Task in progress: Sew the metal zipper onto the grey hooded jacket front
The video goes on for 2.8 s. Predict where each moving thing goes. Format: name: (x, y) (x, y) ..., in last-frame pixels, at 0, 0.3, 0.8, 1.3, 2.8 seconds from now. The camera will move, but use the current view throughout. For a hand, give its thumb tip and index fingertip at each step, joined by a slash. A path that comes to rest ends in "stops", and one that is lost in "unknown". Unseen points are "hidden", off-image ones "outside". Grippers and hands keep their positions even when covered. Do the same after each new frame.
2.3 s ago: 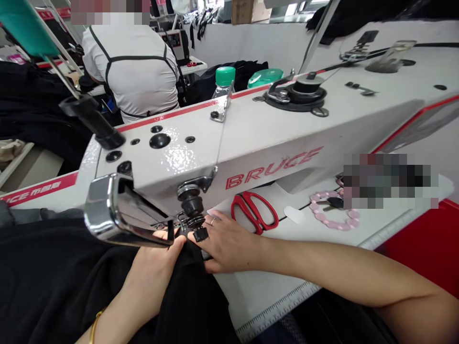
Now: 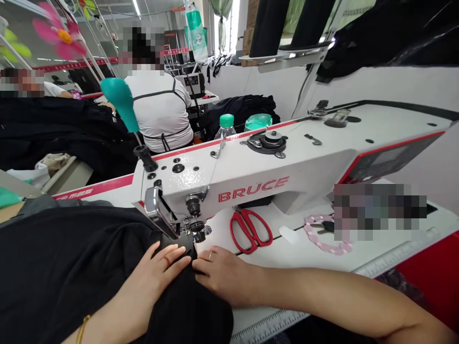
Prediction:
dark grey hooded jacket: (97, 268) (93, 273) (105, 262) (109, 260) (101, 260)
left hand: (172, 285)/(189, 259) (167, 267)/(187, 259) (178, 290)/(192, 270) (174, 275)/(187, 250) (174, 225)/(177, 229)
right hand: (206, 289)/(199, 281) (201, 314)/(190, 292) (202, 283)/(204, 279) (197, 268)/(198, 259) (192, 271)/(191, 268)

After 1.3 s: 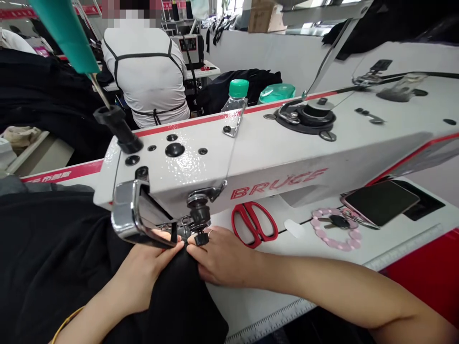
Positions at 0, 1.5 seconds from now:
dark grey hooded jacket: (86, 263) (74, 264)
left hand: (168, 271)/(183, 245) (167, 217)/(171, 222)
right hand: (194, 265)/(196, 255) (189, 268)/(187, 264)

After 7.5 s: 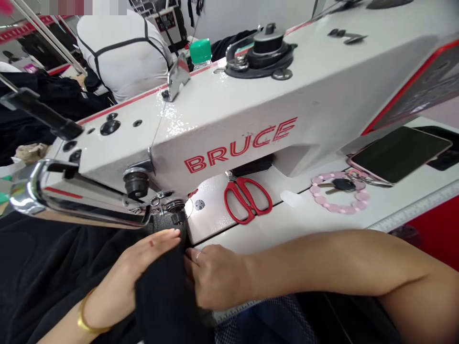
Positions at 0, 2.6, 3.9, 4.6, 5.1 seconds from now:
dark grey hooded jacket: (86, 268) (75, 288) (97, 280) (99, 268) (77, 282)
left hand: (162, 265)/(179, 241) (146, 284)/(181, 257) (178, 276)/(191, 248) (172, 252)/(184, 231) (156, 286)/(184, 264)

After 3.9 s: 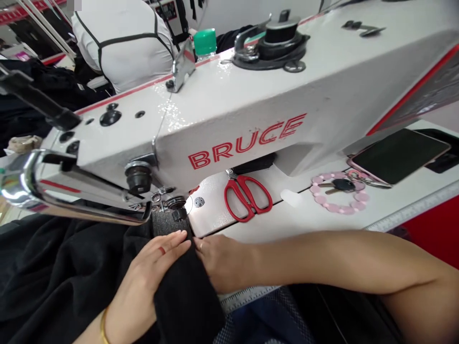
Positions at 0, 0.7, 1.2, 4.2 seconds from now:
dark grey hooded jacket: (93, 277) (95, 264) (72, 279) (33, 303)
left hand: (176, 273)/(190, 246) (170, 248)/(182, 228) (154, 283)/(182, 261) (160, 273)/(190, 252)
right hand: (194, 266)/(198, 265) (188, 251)/(187, 253) (185, 294)/(191, 291) (184, 307)/(190, 280)

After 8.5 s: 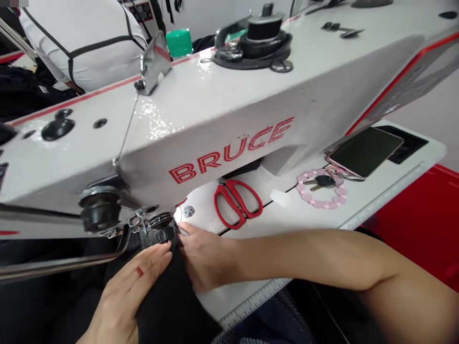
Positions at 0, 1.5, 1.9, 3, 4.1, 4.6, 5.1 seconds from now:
dark grey hooded jacket: (82, 296) outside outside (36, 334) (55, 320) (62, 312) (44, 302)
left hand: (150, 287)/(168, 258) (154, 306)/(146, 272) outside (145, 293)/(186, 269) (162, 293)/(180, 270) (168, 294)/(184, 276) (167, 265)/(179, 252)

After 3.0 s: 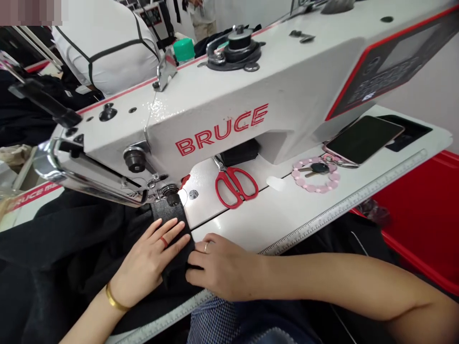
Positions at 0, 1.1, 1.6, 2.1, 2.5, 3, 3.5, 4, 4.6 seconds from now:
dark grey hooded jacket: (86, 263) (97, 257) (100, 254) (88, 246) (78, 244) (58, 263) (64, 277) (66, 268) (81, 244)
left hand: (158, 252)/(190, 237) (171, 252)/(186, 237) (176, 255)/(189, 242) (175, 232)/(185, 223) (177, 237)/(188, 227) (179, 234)/(176, 212) (172, 231)/(177, 215) (156, 211)/(157, 216) (165, 209)/(168, 207)
right hand: (197, 277)/(196, 276) (207, 271)/(194, 263) (192, 221)/(185, 222) (183, 204)/(189, 207) (179, 189)/(193, 195) (184, 205)/(181, 206) (194, 203)/(185, 202) (177, 223)/(183, 217) (179, 216)/(184, 214)

